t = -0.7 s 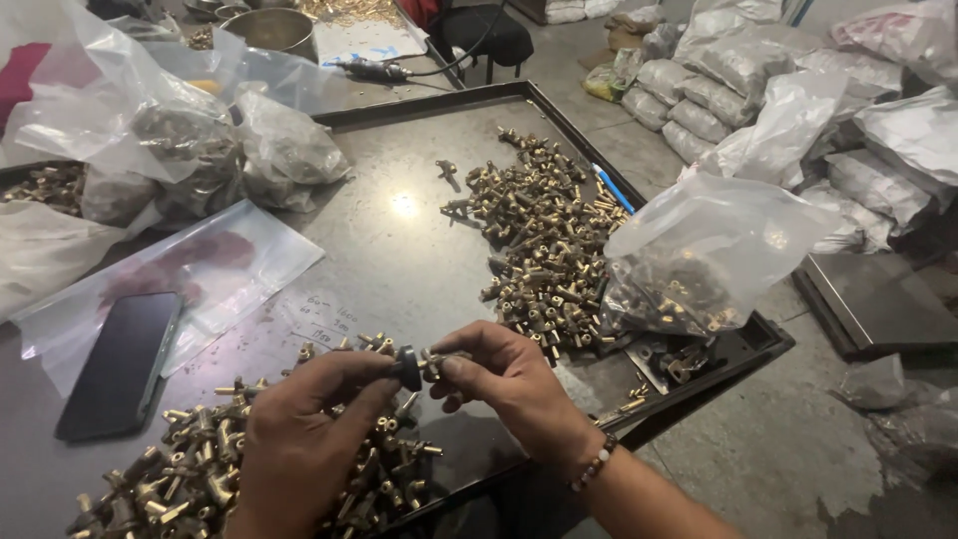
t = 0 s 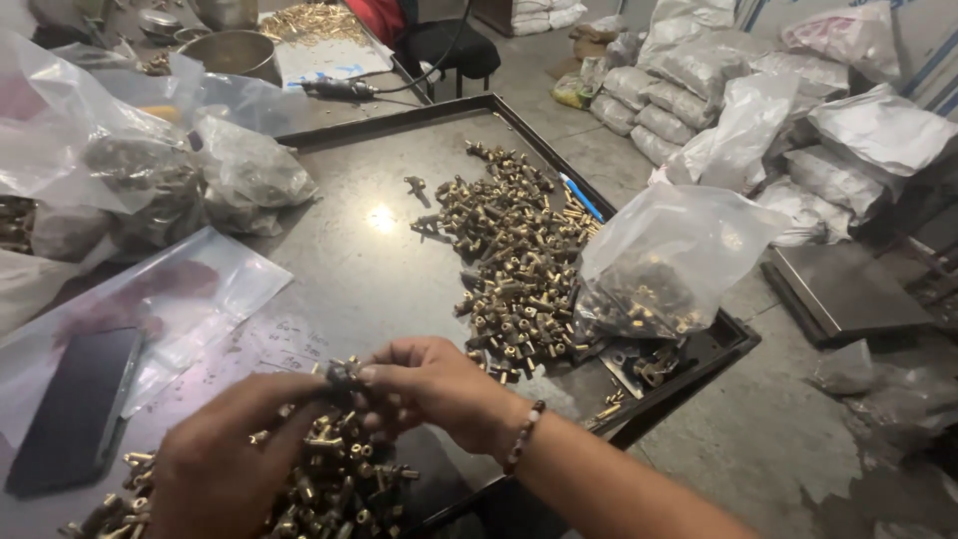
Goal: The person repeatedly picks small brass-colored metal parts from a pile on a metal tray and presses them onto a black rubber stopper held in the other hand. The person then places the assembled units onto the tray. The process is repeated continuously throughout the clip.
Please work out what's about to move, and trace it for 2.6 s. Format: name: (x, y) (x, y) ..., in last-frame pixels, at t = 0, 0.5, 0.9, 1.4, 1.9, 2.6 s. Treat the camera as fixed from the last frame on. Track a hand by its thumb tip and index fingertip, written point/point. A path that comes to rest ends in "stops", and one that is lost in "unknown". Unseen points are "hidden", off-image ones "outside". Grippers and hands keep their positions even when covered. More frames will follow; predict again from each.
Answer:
black rubber stopper: (337, 385) (284, 337) (353, 333) (381, 308) (384, 312) (391, 314)
small brass valve part: (368, 383) (407, 407) (438, 425) stops
left hand: (317, 410)/(317, 377) (271, 356)/(266, 335) (337, 346)/(335, 325) (366, 322)/(362, 305) (369, 327)/(367, 311) (374, 328)/(373, 307)
right hand: (364, 370)/(356, 377) (381, 381)/(370, 351) (473, 300)/(464, 294) (435, 300)/(435, 296) (427, 318)/(419, 304) (431, 318)/(423, 306)

